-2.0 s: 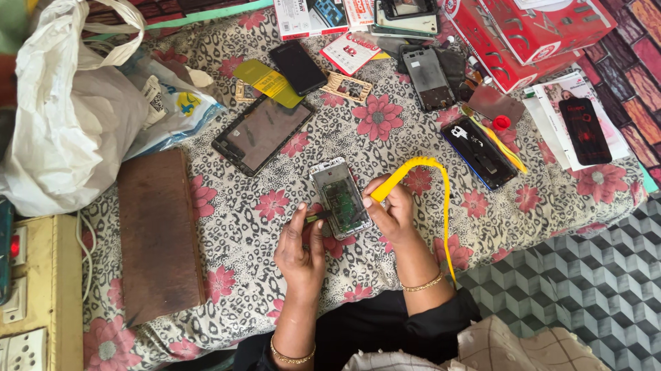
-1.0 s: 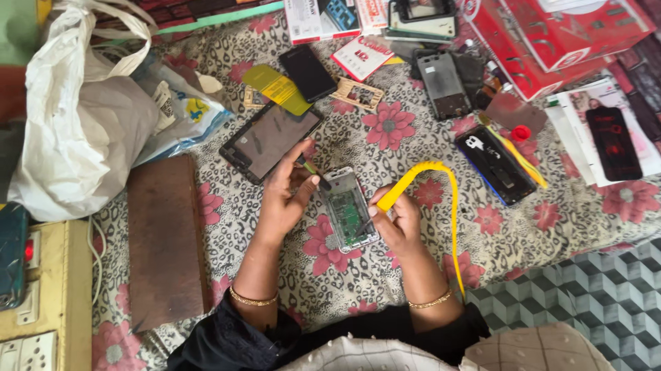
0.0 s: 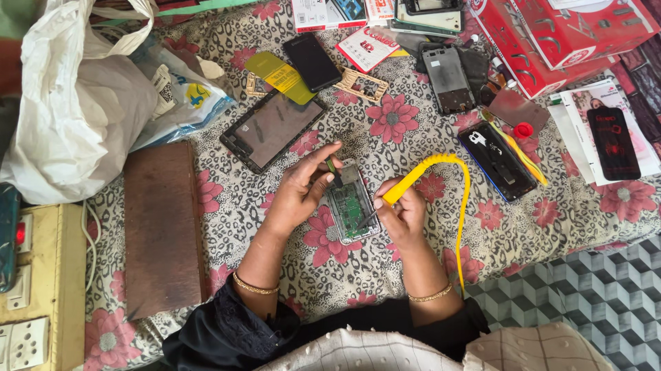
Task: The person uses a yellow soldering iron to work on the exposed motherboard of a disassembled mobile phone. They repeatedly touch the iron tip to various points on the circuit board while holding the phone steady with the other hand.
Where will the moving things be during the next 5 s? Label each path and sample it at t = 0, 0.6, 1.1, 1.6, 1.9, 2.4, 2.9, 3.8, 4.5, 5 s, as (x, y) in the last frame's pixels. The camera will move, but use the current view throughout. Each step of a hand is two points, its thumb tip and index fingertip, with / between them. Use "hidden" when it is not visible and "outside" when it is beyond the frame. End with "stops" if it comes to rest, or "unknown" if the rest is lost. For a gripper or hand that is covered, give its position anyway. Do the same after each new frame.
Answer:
yellow soldering iron: (401, 188) (401, 186) (402, 186) (403, 187) (404, 186) (409, 179) (413, 178) stops
right hand: (377, 200)/(382, 194) (378, 199)/(382, 194) (379, 198)/(382, 194) (379, 199)/(383, 195) (380, 200)/(383, 195) (381, 182)/(387, 175) stops

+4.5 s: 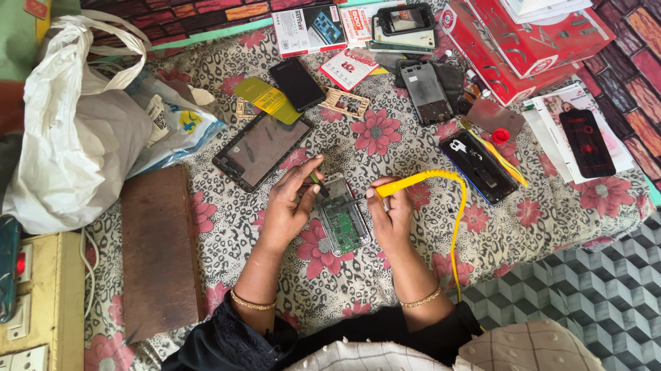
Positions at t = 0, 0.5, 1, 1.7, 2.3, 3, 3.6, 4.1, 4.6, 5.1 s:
yellow soldering iron: (396, 185) (393, 183) (392, 183) (386, 185) (376, 195) (369, 224) (376, 223) (351, 222) (364, 222) (359, 234)
black and green screwdriver: (317, 182) (318, 182) (316, 180) (261, 244) (275, 247) stops
left hand: (316, 188)/(321, 157) (320, 190)/(316, 155) (319, 189)/(316, 157) (262, 226)/(251, 200) (348, 266)/(335, 242) (372, 232)/(366, 217) (378, 234)/(372, 222) (362, 238)/(361, 226) (369, 236)/(370, 223) (361, 243)/(362, 229)
right hand: (370, 191)/(373, 186) (368, 190)/(372, 185) (365, 193)/(369, 186) (362, 193)/(366, 187) (357, 202)/(363, 194) (373, 297)/(383, 283) outside outside outside (438, 309)/(439, 306)

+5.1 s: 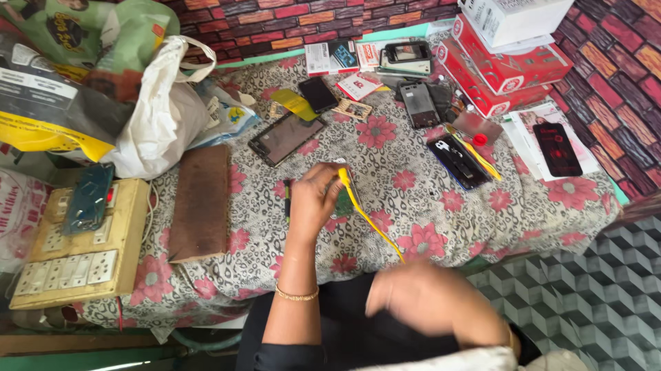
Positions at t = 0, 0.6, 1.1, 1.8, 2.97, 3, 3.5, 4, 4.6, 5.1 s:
yellow soldering iron: (343, 174) (357, 169) (388, 153) (385, 189) (390, 177) (392, 175) (391, 168) (381, 162) (375, 168) (378, 167)
black and green screwdriver: (287, 199) (287, 199) (287, 190) (354, 189) (335, 183) (324, 181) (294, 184) (267, 187) (281, 185) (285, 192)
left hand: (345, 182)/(345, 171) (343, 169)/(337, 159) (290, 194)/(283, 190) (375, 199)/(368, 180) (350, 188)/(344, 169) (340, 186)/(334, 169) (282, 191)/(287, 213) (274, 188)/(269, 172) (287, 193)/(281, 181) (285, 192)/(276, 181)
right hand: (409, 253)/(409, 251) (355, 183)/(354, 171) (384, 159)/(379, 154) (382, 197)/(380, 182) (380, 187)/(379, 176) (380, 184)/(381, 174) (380, 177)/(381, 169) (370, 176)/(363, 165) stops

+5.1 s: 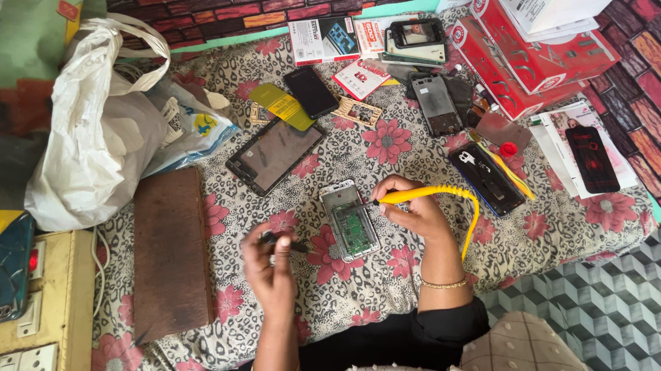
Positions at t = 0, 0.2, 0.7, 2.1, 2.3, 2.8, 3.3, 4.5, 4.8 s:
yellow soldering iron: (400, 196) (414, 190) (410, 197) (404, 204) stops
black and green screwdriver: (288, 243) (312, 243) (321, 256) (323, 260) (322, 259) (322, 260) (322, 260) (277, 243) (297, 240)
white phone with exposed green motherboard: (349, 221) (347, 219) (347, 227) (346, 240) stops
left hand: (286, 239)/(273, 226) (320, 239)/(319, 227) (344, 270)/(324, 231) (343, 271)/(330, 254) (343, 271)/(329, 252) (343, 273)/(336, 239) (343, 273)/(336, 238) (289, 239)/(280, 217) (308, 242)/(294, 216)
right hand: (383, 209)/(382, 198) (399, 200)/(400, 191) (395, 214)/(392, 208) (388, 219)/(386, 212) stops

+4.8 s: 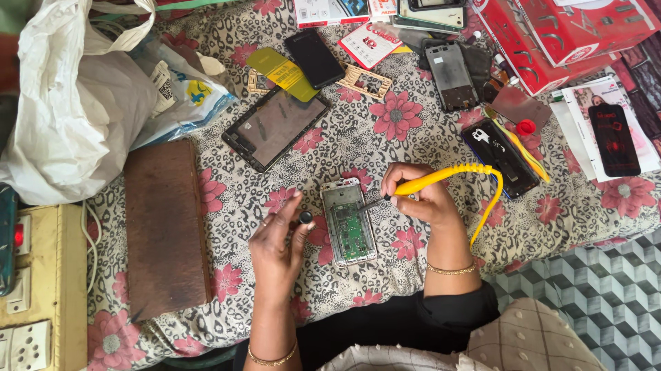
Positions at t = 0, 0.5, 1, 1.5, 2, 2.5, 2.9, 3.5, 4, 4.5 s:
black and green screwdriver: (299, 221) (308, 222) (313, 218) (322, 226) (327, 230) (325, 227) (325, 228) (321, 228) (320, 224) (318, 218)
left hand: (312, 222)/(297, 194) (316, 228)/(290, 214) (329, 222)/(303, 221) (339, 226)/(317, 228) (343, 230)/(322, 230) (342, 227)/(322, 228) (343, 229)/(321, 230) (340, 228)/(317, 230) (337, 227)/(314, 227) (330, 222)/(305, 218)

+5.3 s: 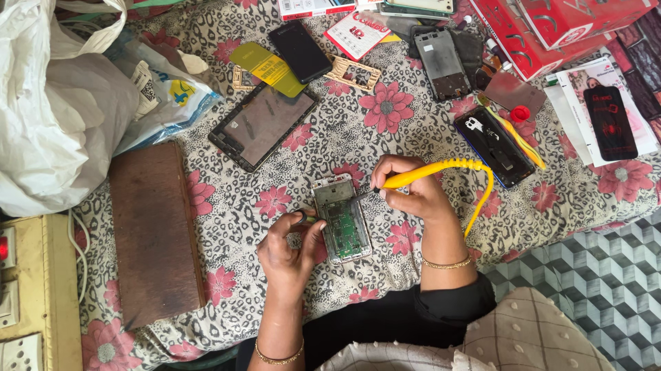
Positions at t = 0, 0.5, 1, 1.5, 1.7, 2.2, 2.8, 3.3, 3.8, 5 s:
yellow soldering iron: (401, 179) (401, 182) (402, 178) (400, 182) (398, 182) (395, 185) (395, 186) (394, 182) (392, 183) (385, 184)
left hand: (321, 223)/(296, 218) (324, 224)/(302, 219) (323, 227)/(307, 229) stops
right hand: (386, 194)/(385, 186) (385, 196)/(385, 190) (386, 194)/(385, 184) (383, 196)/(383, 189) (381, 198)/(382, 190) (380, 201)/(378, 192) (380, 202)/(378, 194) (374, 198)/(375, 190) (373, 200)/(373, 192) (362, 199)/(363, 188)

